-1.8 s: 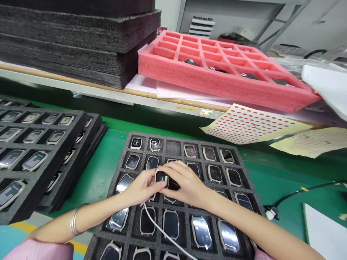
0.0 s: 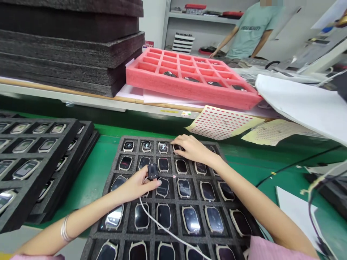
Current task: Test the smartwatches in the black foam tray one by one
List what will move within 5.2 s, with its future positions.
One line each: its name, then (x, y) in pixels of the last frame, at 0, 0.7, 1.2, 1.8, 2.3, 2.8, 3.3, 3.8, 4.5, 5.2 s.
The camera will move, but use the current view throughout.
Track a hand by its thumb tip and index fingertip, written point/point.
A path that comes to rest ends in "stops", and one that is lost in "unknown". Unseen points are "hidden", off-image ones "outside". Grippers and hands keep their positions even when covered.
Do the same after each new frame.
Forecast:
black charging puck with white cable: (153, 172) (165, 174) (166, 179) (167, 181) (167, 181) (168, 181) (170, 177) (188, 174) (185, 182) (185, 185)
silver-framed smartwatch: (178, 148) (169, 172) (169, 176) (169, 178) (169, 178) (169, 178) (182, 150) stops
silver-framed smartwatch: (195, 150) (195, 150) (195, 150) (195, 150) (195, 150) (195, 150) (197, 150) (200, 151) (188, 180) (188, 182)
left hand: (161, 182)/(161, 174) (177, 185)/(173, 174) (175, 180)/(174, 179) (177, 180)/(174, 180) (175, 181)/(174, 181) (175, 181)/(175, 178) (179, 189)/(177, 182) (196, 188)/(191, 179) (195, 184)/(193, 180) (194, 187)/(192, 183)
right hand: (174, 151)/(169, 145) (170, 180)/(165, 166) (168, 186)/(165, 169) (169, 188)/(165, 169) (170, 188)/(166, 169) (171, 188)/(166, 170) (190, 153)/(185, 144) (195, 157)/(195, 147) (188, 186)/(185, 172) (188, 192)/(186, 173)

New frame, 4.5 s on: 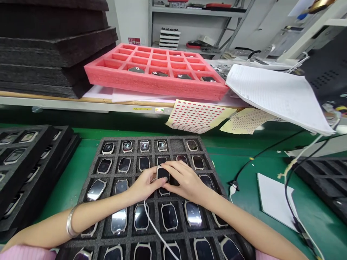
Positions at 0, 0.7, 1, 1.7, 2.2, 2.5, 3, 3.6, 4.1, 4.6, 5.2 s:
silver-framed smartwatch: (163, 174) (164, 178) (164, 178) (163, 179) (177, 146) stops
silver-framed smartwatch: (192, 144) (192, 144) (192, 144) (192, 144) (193, 145) (194, 146) (167, 174) (166, 176) (164, 178) stops
left hand: (169, 177)/(170, 174) (169, 181)/(170, 177) (168, 180)/(171, 176) (169, 181)/(171, 175) (174, 189)/(174, 178) (175, 190)/(173, 181) (174, 191)/(173, 175) (171, 183)/(173, 178) (171, 183)/(170, 181) (171, 185)/(168, 184) (171, 184)/(170, 181)
right hand: (164, 181)/(160, 167) (163, 186)/(161, 168) (164, 186)/(161, 167) (164, 186)/(161, 169) (183, 150)/(178, 140) (194, 150)/(188, 142) (169, 183)/(163, 170) (164, 189)/(162, 170) (164, 188)/(161, 168) (164, 191)/(161, 170) (165, 188)/(160, 170)

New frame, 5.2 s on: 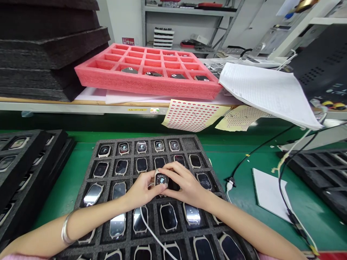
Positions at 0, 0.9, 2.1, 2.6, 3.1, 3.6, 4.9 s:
black charging puck with white cable: (159, 183) (160, 182) hidden (158, 184) (158, 187) (159, 190) (160, 187)
silver-framed smartwatch: (161, 180) (162, 180) hidden (187, 144) stops
silver-framed smartwatch: (195, 161) (195, 161) (189, 177) (162, 182) (160, 185) (162, 188) (169, 189)
right hand: (162, 188)/(157, 170) (163, 187)/(158, 171) (185, 184)/(183, 167) (166, 190)/(158, 177) (161, 193)/(155, 176) (163, 197)/(157, 179) (171, 191)/(166, 174)

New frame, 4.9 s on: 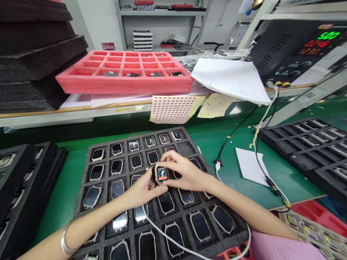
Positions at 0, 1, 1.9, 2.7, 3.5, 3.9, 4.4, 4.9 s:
black charging puck with white cable: (155, 176) (153, 172) (152, 175) (153, 175) (153, 176) (149, 168) (137, 178) (132, 179)
silver-framed smartwatch: (162, 173) (183, 146) stops
silver-framed smartwatch: (170, 149) (156, 166) (153, 171) (153, 172) (153, 173) (166, 147) hidden hidden
left hand: (165, 184)/(164, 173) (163, 184)/(160, 171) (160, 174)/(159, 173) (161, 175)/(159, 175) (160, 176)/(159, 175) (158, 177)/(154, 172) (144, 187)/(144, 182) (139, 189)/(139, 184)
right hand: (165, 176)/(158, 162) (160, 173)/(153, 159) (155, 180)/(148, 165) (154, 179)/(150, 166) (154, 179)/(150, 166) (166, 154)/(163, 143) (158, 158)/(152, 154) (150, 160)/(146, 151)

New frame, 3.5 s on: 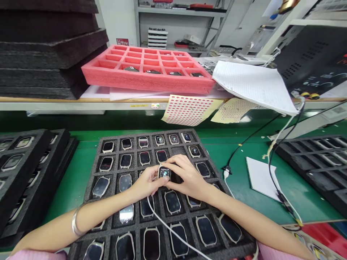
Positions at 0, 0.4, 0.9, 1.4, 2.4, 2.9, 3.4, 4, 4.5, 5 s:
black charging puck with white cable: (163, 176) (159, 168) (147, 176) (143, 176) (142, 179) (142, 179) (143, 181) stops
silver-framed smartwatch: (165, 173) (179, 148) hidden hidden (179, 151) stops
silver-framed smartwatch: (162, 156) (162, 156) (162, 156) (159, 153) (144, 176) (144, 177) (144, 178) (145, 178) (143, 178) (142, 179)
left hand: (171, 177)/(169, 176) (169, 177)/(164, 172) (155, 185)/(153, 180) (150, 187)/(149, 182) (149, 179)/(149, 180) (149, 180)/(147, 183) (150, 182)/(150, 181) (152, 186)/(149, 184) (149, 182)/(147, 184) (150, 183)/(149, 182)
right hand: (164, 179)/(161, 165) (177, 156)/(174, 144) (168, 158)/(162, 154) (160, 159)/(156, 150) unknown

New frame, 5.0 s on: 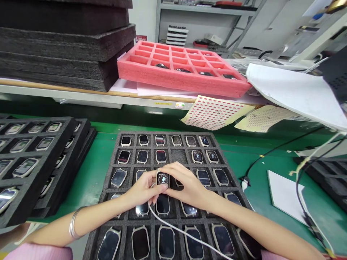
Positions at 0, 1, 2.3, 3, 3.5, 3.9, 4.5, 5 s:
black charging puck with white cable: (162, 182) (162, 182) (142, 175) (141, 181) stops
silver-framed smartwatch: (163, 179) (164, 179) (175, 155) stops
silver-framed smartwatch: (160, 156) (160, 156) (147, 171) (144, 177) stops
left hand: (170, 184)/(167, 183) (170, 185)/(168, 182) (151, 182)/(150, 176) (149, 181)/(147, 181) stops
right hand: (163, 188)/(158, 172) (164, 187)/(158, 171) (149, 178)/(139, 165) (142, 187)/(137, 171) stops

